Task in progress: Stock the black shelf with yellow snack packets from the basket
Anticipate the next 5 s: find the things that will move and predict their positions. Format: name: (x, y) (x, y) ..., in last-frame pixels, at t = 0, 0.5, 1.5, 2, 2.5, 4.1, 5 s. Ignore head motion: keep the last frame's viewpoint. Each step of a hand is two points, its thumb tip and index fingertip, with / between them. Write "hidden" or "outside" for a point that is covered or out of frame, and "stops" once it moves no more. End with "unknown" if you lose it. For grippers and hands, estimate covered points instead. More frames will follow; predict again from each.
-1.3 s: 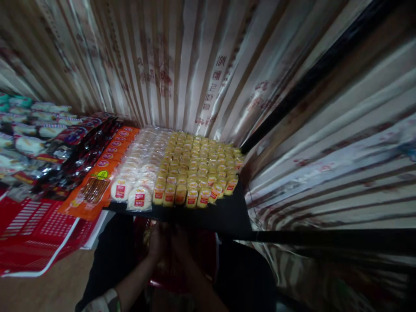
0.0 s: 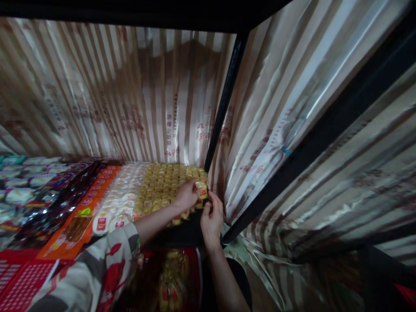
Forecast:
yellow snack packet: (202, 188) (208, 176) (205, 174) (204, 172) hidden hidden hidden
left hand: (199, 189)/(200, 182) (208, 178)/(209, 174) (205, 179)/(206, 179) (205, 180)/(208, 181) (199, 210)/(208, 209) unknown
right hand: (209, 203)/(208, 192) (212, 189)/(212, 184) (210, 188)/(206, 186) (210, 187)/(206, 185) unknown

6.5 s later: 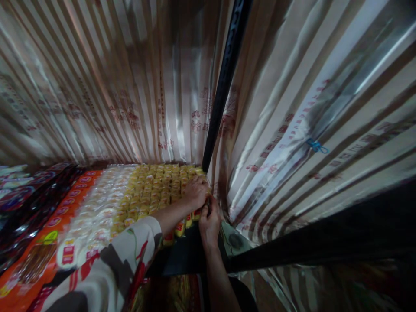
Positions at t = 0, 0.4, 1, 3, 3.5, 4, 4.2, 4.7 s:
yellow snack packet: hidden hidden hidden hidden hidden (147, 295) (147, 305) (170, 273)
left hand: (205, 191)/(207, 190) (208, 189)/(210, 189) (207, 188)/(208, 187) (126, 299)/(129, 299) (131, 299)/(134, 291) (138, 309)/(140, 285) outside/(142, 291) (163, 279)/(171, 255)

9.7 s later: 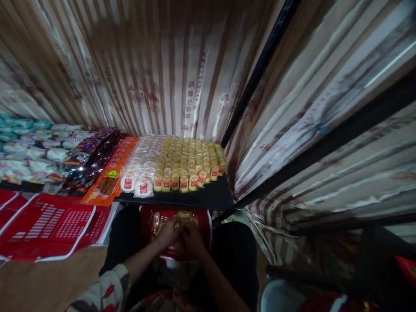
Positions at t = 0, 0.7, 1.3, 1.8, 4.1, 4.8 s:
yellow snack packet: (181, 224) (211, 196) (226, 176) (229, 171) (224, 173) (224, 173)
left hand: (177, 229)/(180, 222) (209, 200)/(213, 188) (224, 178)/(229, 170) (227, 173)/(232, 167) unknown
right hand: (182, 230)/(178, 228) (214, 203)/(216, 195) (222, 191)/(229, 180) (223, 187)/(227, 175) unknown

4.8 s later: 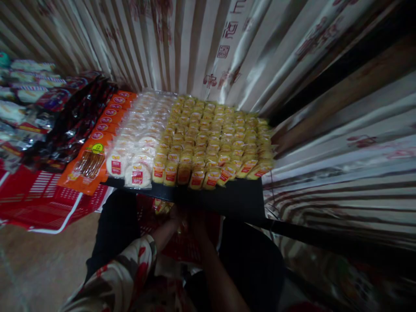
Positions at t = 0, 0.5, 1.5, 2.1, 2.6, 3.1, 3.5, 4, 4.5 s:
yellow snack packet: hidden hidden (197, 234) (216, 207) (242, 184) (249, 175) (245, 171) stops

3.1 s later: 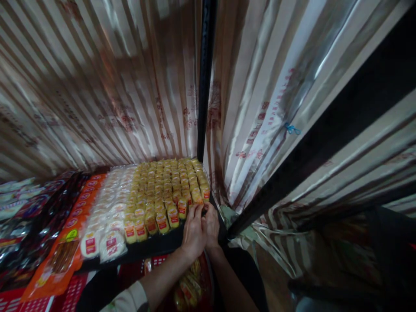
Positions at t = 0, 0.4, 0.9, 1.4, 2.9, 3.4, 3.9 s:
left hand: (203, 219)/(204, 205) (204, 217)/(204, 206) (202, 219)/(207, 212) (191, 283)/(200, 262) unknown
right hand: (203, 213)/(203, 204) (204, 214)/(201, 207) (204, 215)/(200, 207) (193, 248)/(189, 239) unknown

